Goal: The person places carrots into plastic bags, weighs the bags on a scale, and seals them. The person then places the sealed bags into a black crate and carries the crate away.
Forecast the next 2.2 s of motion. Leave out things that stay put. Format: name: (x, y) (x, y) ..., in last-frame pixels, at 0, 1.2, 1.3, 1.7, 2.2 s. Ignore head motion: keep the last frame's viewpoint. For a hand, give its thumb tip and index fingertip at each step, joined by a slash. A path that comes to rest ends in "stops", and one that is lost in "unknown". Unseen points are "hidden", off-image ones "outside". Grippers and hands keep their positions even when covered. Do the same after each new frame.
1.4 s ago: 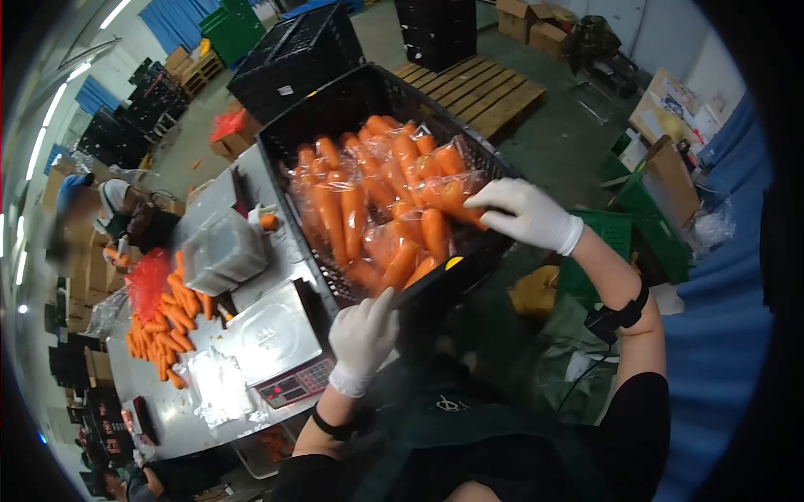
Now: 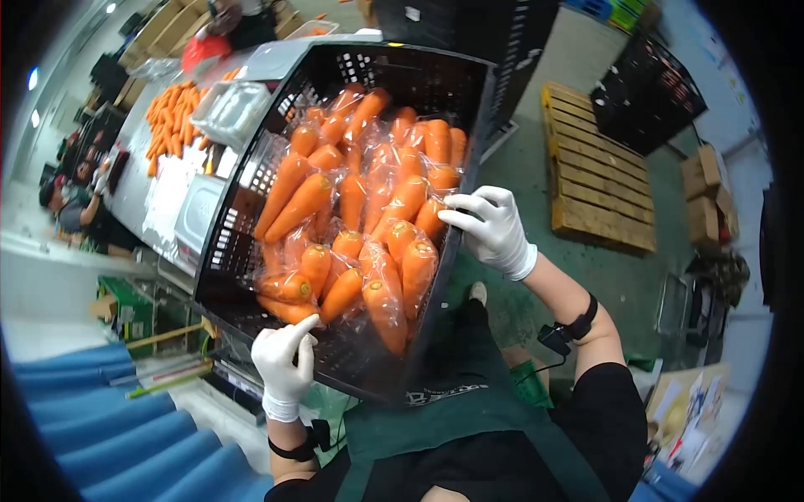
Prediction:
black crate of bagged carrots: (352, 213) (361, 185) (362, 174) (497, 157) (650, 196)
left hand: (305, 336)/(315, 320) (270, 351)/(247, 351) (266, 352)/(258, 342) (306, 236)/(309, 237) (568, 141)/(564, 140)
right hand: (471, 226)/(448, 214) (403, 62)/(406, 64) (417, 55)/(422, 58) (570, 105)/(572, 114) (685, 218)/(686, 223)

